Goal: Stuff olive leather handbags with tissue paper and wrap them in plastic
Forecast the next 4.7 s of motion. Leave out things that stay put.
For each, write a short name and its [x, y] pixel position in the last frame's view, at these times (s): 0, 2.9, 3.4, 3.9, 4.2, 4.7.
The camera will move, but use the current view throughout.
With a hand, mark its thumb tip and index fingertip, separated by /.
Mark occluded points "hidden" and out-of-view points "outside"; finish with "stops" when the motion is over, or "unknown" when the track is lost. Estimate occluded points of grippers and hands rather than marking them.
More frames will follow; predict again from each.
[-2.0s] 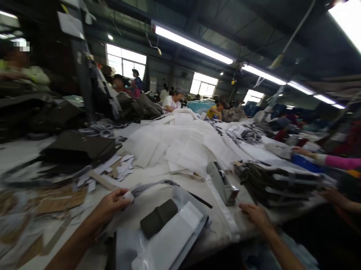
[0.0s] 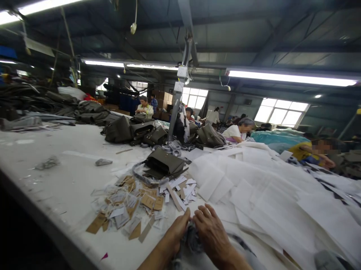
olive handbag with white wrapping: [209, 254] hidden hidden outside outside outside
olive leather handbag with gold clasp: [165, 163] [168, 163] [173, 160] [216, 193] outside outside
left hand: [193, 208]/[197, 222] [166, 159]/[165, 160] [174, 143]/[173, 142] [212, 173]/[211, 171] [228, 262]/[229, 255] outside

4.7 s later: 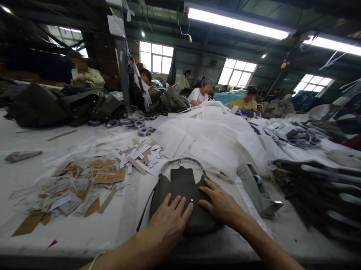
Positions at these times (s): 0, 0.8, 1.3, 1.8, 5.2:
olive leather handbag with gold clasp: [185, 204] [179, 196] [179, 199] [176, 206] hidden
right hand: [201, 202]/[200, 189] [194, 222]/[189, 204] [175, 224]/[173, 199] [173, 226]/[176, 197] [231, 247]/[197, 212]

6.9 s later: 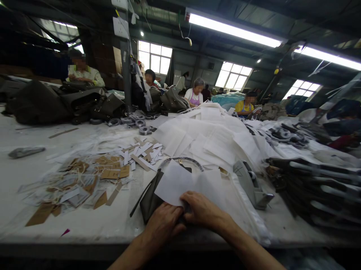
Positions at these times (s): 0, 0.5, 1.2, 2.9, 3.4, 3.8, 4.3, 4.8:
olive leather handbag with gold clasp: [178, 199] [179, 200] [182, 200] [177, 196] [177, 193] [176, 191] [181, 196] [181, 200]
white protective wrapping sheet: [189, 187] [182, 188] [182, 192] [177, 191] [177, 188] [175, 186] [181, 196] [181, 200]
left hand: [182, 226]/[182, 216] [181, 225]/[186, 214] [181, 208]/[185, 209] unknown
right hand: [187, 215]/[181, 204] [186, 206]/[179, 205] [181, 217]/[175, 215] [185, 204]/[182, 202] [183, 202]/[181, 198] [185, 205]/[182, 199] [186, 186]/[181, 185] [182, 187]/[181, 183]

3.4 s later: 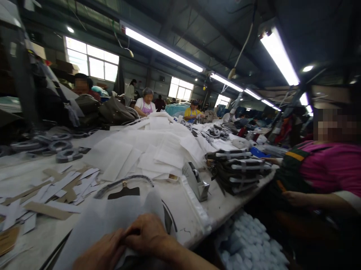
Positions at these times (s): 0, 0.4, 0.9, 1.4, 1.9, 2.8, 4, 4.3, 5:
olive leather handbag with gold clasp: [116, 231] [115, 229] [122, 233] [123, 238] [126, 238] [121, 245] [120, 244] [120, 244] [122, 235]
white protective wrapping sheet: [116, 225] [112, 224] [122, 233] [123, 238] [126, 239] [123, 252] [118, 247] [118, 246] [121, 231]
right hand: [124, 241]/[122, 235] [126, 243]/[124, 237] [129, 215]/[124, 216] [125, 219]/[125, 214] [128, 206]/[135, 213] [132, 199]/[136, 215] [125, 221]/[128, 223] [126, 245]/[117, 255] [130, 236]/[128, 239]

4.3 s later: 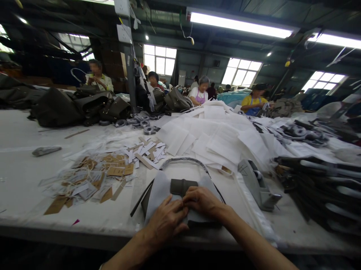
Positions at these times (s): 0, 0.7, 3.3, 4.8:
white protective wrapping sheet: [180, 200] [182, 192] hidden [186, 191]
left hand: [185, 228]/[189, 212] [185, 217]/[190, 209] unknown
right hand: [186, 203]/[181, 206] [187, 198]/[186, 200] [327, 266]/outside outside

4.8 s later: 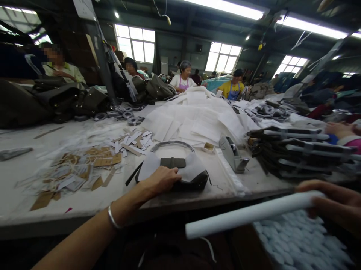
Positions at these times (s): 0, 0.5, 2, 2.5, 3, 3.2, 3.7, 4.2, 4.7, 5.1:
olive leather handbag with gold clasp: [172, 171] [172, 170] [172, 170] [164, 166] [164, 164] [164, 162] [162, 158] [165, 165] stops
white protective wrapping sheet: [172, 168] [172, 167] [172, 169] [164, 165] [164, 163] [164, 161] [161, 157] [164, 164] [167, 163] [167, 163]
white foam tube: [254, 214] [179, 186] [171, 186] [163, 178] [160, 179] [159, 177] [154, 172] [157, 182] [163, 181] [163, 181]
left hand: [172, 180]/[176, 182] [174, 184]/[178, 181] [177, 183]/[182, 177] [174, 176]/[178, 168] [172, 176]/[176, 170] [172, 175]/[176, 169] [165, 170]/[173, 167] [165, 179]/[174, 174] [170, 180]/[176, 175] [174, 180]/[180, 175]
right hand: [304, 194]/[295, 191] [203, 184]/[207, 184] [191, 185]/[184, 176] [186, 173]/[178, 167] [188, 175]/[177, 171] [186, 174]/[176, 169] [179, 173]/[173, 168] [206, 149]/[207, 148] [188, 181]/[186, 171] [190, 179]/[182, 177]

